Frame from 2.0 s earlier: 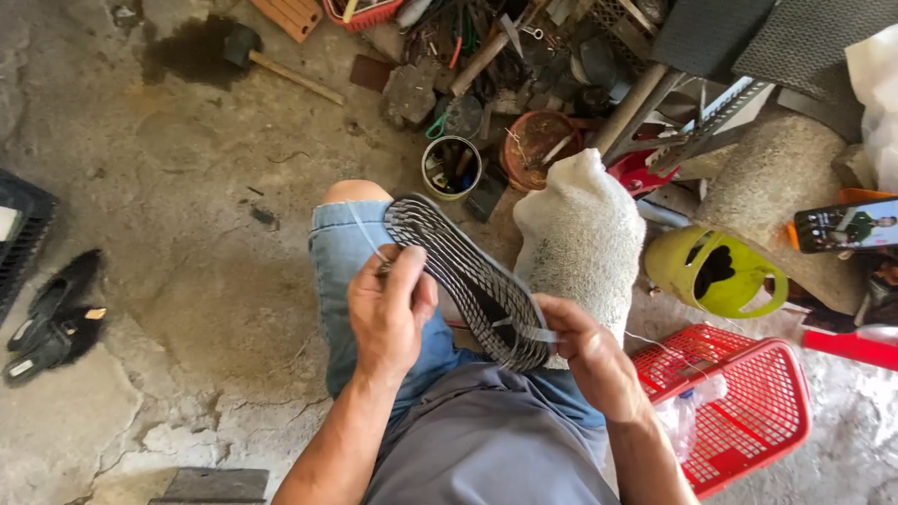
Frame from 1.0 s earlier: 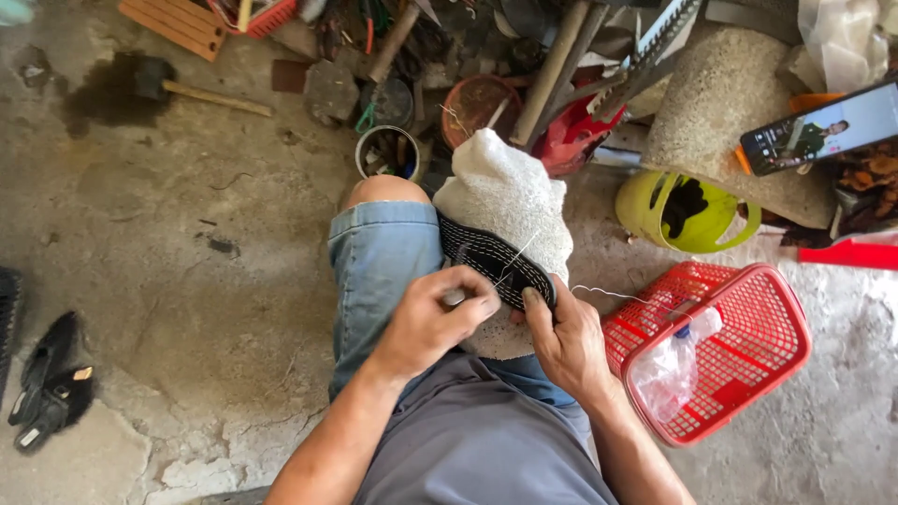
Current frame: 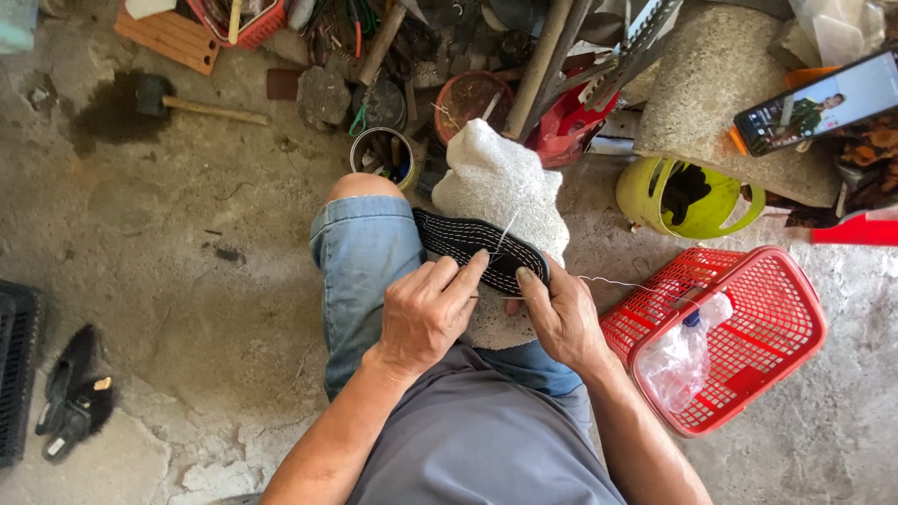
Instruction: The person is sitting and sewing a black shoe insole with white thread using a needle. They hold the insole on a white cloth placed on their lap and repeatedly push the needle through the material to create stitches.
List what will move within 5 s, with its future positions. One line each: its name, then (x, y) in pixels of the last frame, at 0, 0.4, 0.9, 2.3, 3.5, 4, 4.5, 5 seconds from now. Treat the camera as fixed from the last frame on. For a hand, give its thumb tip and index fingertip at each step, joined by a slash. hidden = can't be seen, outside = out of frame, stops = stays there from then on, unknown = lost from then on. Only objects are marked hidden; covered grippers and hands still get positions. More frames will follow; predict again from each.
sewing awl with metal handle: (455, 277) (469, 280) (488, 284) (480, 274) (464, 283) (479, 288) stops
white sewing thread: (505, 234) (521, 227) (483, 239) (585, 282) (509, 267) (523, 271) stops
left hand: (467, 276)/(485, 261) (502, 264)/(526, 244) (510, 261)/(510, 253) (520, 278)/(513, 273) (503, 281)/(499, 289) (522, 290)/(521, 292) (528, 287)/(523, 290) (525, 283)/(520, 290)
right hand: (521, 274)/(518, 291) (532, 274)/(528, 292) (535, 275)/(528, 292) (619, 249)/(605, 251) (543, 287)/(539, 268) (539, 290)/(561, 286) (537, 290)/(567, 300) (551, 308)/(560, 306)

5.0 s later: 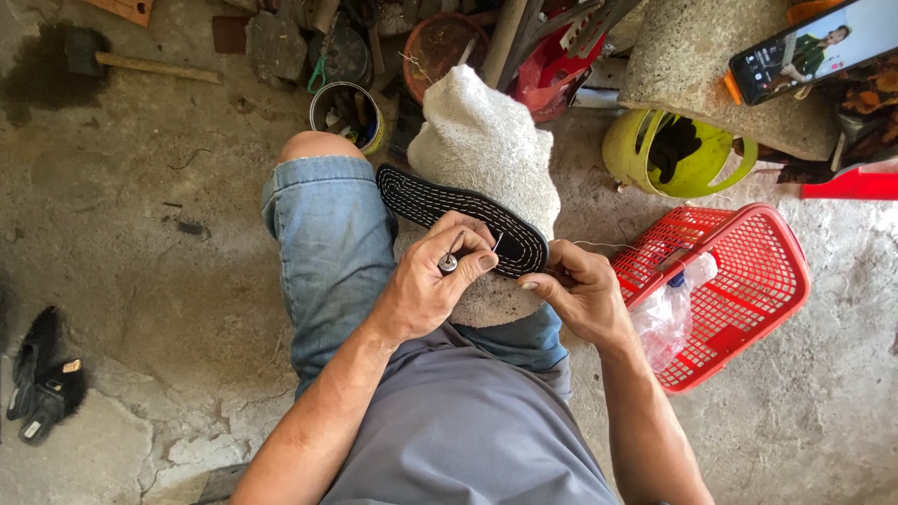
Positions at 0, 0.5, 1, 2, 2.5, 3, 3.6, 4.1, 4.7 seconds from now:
black stitched shoe insole: (463, 210) (468, 218) (469, 214) (440, 224) (443, 216) (408, 261) (420, 241) (430, 219) (431, 225)
sewing awl with metal handle: (449, 261) (405, 269) (494, 249) (442, 244) hidden hidden hidden hidden hidden
white sewing thread: (498, 241) (597, 231) (600, 220) (566, 224) (566, 224) (567, 283) (448, 250) (569, 221) (567, 233)
left hand: (494, 255)/(488, 263) (431, 274)/(418, 249) (466, 285)/(489, 246) (404, 279)/(433, 241) (426, 269)/(464, 232) (372, 278)/(397, 269) (388, 248)/(409, 244) (405, 224)/(420, 229) (415, 231)/(413, 241)
right hand: (525, 280)/(536, 277) (536, 269)/(534, 264) (540, 253)/(544, 274) (464, 265)/(482, 265) (472, 262)/(479, 258) (601, 233)/(586, 220) (474, 288)/(475, 277) (488, 281)/(486, 270) (456, 244)/(446, 225)

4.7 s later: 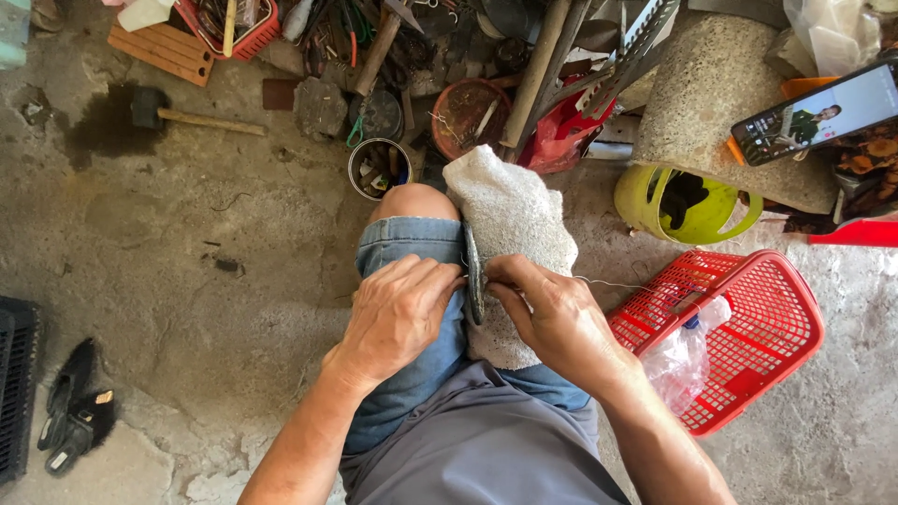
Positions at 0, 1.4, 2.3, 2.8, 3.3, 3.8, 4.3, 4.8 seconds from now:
black stitched shoe insole: (473, 274) (469, 283) (492, 256) (496, 257) (497, 254) (493, 251) stops
sewing awl with metal handle: hidden hidden (478, 309) (487, 298) (494, 289) (480, 303) (483, 304) (486, 297)
white sewing thread: (596, 282) (613, 330) (636, 302) (643, 300) (641, 294) (591, 266) (659, 291) (530, 275)
left hand: (458, 279)/(455, 287) (404, 323)/(362, 334) (484, 311)/(491, 306) (504, 297)/(487, 311) (505, 286)/(505, 280) (515, 295)/(518, 292) (519, 291)/(529, 286) (519, 289)/(527, 282)
right hand: (495, 290)/(487, 274) (526, 348)/(497, 347) (552, 289)/(539, 281) (555, 291)/(544, 285) (549, 297)/(539, 280) (626, 267)/(622, 270) (547, 315)/(549, 266) (549, 302)/(562, 304)

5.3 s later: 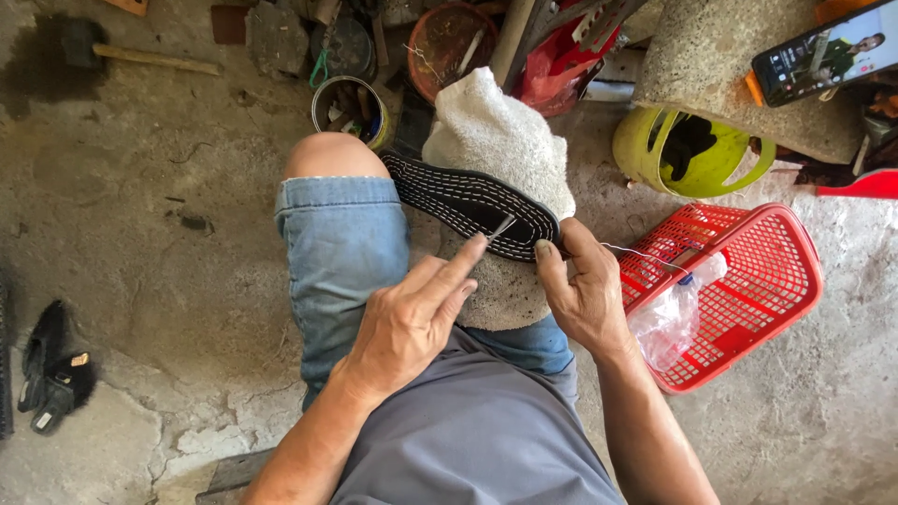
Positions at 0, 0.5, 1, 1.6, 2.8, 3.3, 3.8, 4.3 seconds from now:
black stitched shoe insole: (470, 201) (472, 203) (468, 210) (470, 214) (449, 236) (444, 242) (401, 241) (443, 247)
white sewing thread: (627, 251) (624, 242) (626, 252) (626, 252) (622, 278) (623, 275) (615, 260) (615, 311)
left hand: (466, 285)/(484, 239) (470, 282)/(498, 248) (438, 269)/(474, 242) (448, 257)/(487, 234) (439, 255)/(442, 256) (437, 266)/(428, 263) (333, 297)/(278, 336) (401, 294)/(367, 310)
right hand: (549, 247)/(548, 260) (548, 246)/(548, 256) (506, 252)/(518, 255) (503, 273)/(509, 243) (491, 257)/(478, 233) (482, 276)/(470, 252) (470, 271)/(452, 257) (521, 343)/(497, 353)

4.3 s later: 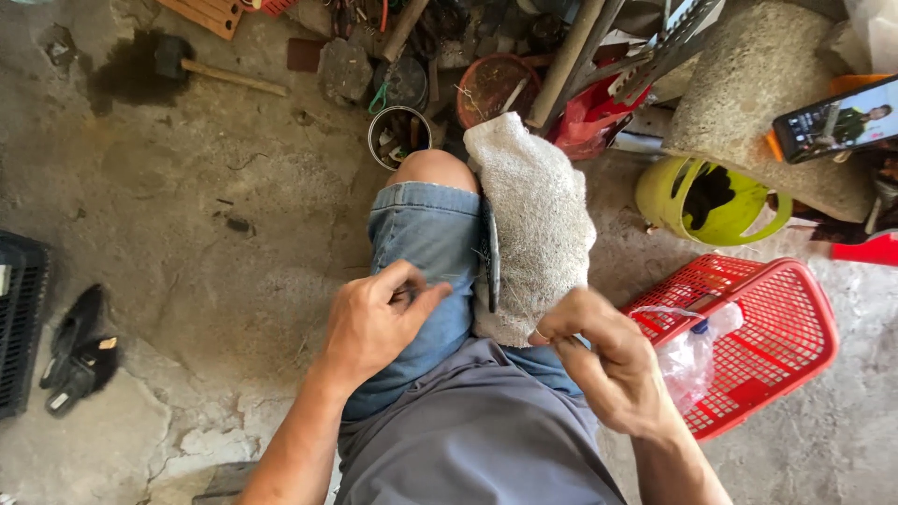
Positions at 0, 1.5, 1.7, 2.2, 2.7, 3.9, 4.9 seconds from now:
black stitched shoe insole: (490, 252) (514, 231) (518, 230) (511, 225) (510, 224) (519, 224) (518, 224)
sewing awl with metal handle: hidden (494, 278) (509, 267) (525, 291) (531, 285) (501, 276) (500, 274)
white sewing thread: (652, 310) (536, 257) (534, 259) (541, 256) (535, 243) (551, 267) (621, 287)
left hand: (448, 291)/(415, 303) (527, 262)/(511, 278) (513, 249)/(514, 242) (510, 263)/(530, 260) (525, 254)/(534, 249) (539, 291)/(531, 285) (526, 287)/(538, 257)
right hand: (564, 334)/(541, 342) (547, 280)/(551, 258) (551, 296)/(559, 268) (548, 291)/(565, 283) (553, 283)/(568, 277) (573, 302)/(577, 269) (657, 270)/(681, 270)

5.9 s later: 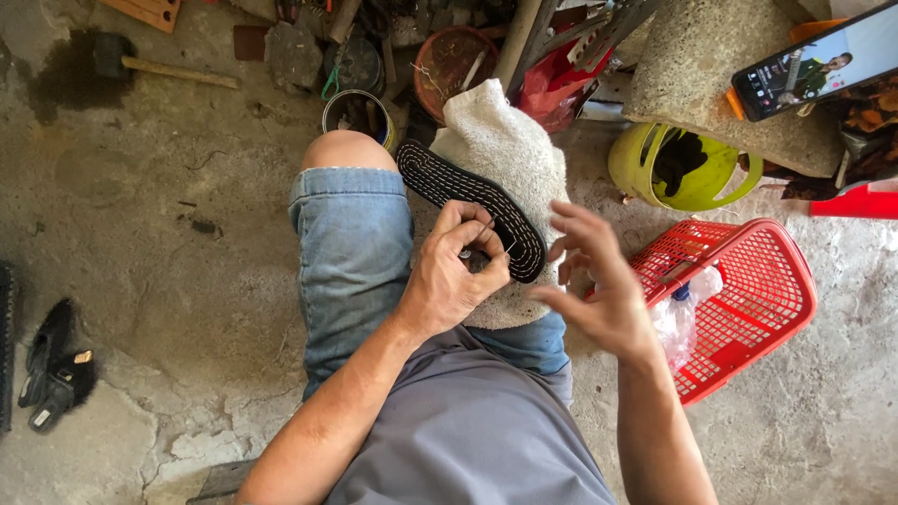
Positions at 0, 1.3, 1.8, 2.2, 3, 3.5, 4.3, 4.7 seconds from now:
black stitched shoe insole: (474, 201) (476, 206) (470, 203) (468, 205) (466, 206) (448, 221) stops
sewing awl with metal handle: (467, 255) (508, 244) (517, 242) (515, 241) (471, 241) (442, 240) hidden hidden
white sewing thread: (507, 245) (605, 239) (608, 243) (605, 236) (588, 234) (572, 250) (578, 228) (581, 239)
left hand: (503, 259)/(492, 257) (485, 288)/(508, 246) (490, 281)/(515, 246) (487, 279)/(513, 246) (448, 258)/(495, 234) (414, 250)/(436, 247) (437, 247)/(463, 235) (437, 248)/(466, 235)
right hand: (528, 293)/(555, 220) (542, 251)/(537, 256) (538, 251)/(533, 251) (538, 256)/(535, 257) (499, 250)/(506, 244) (633, 210)/(629, 213) (570, 289)/(559, 292) (491, 250)/(486, 232)

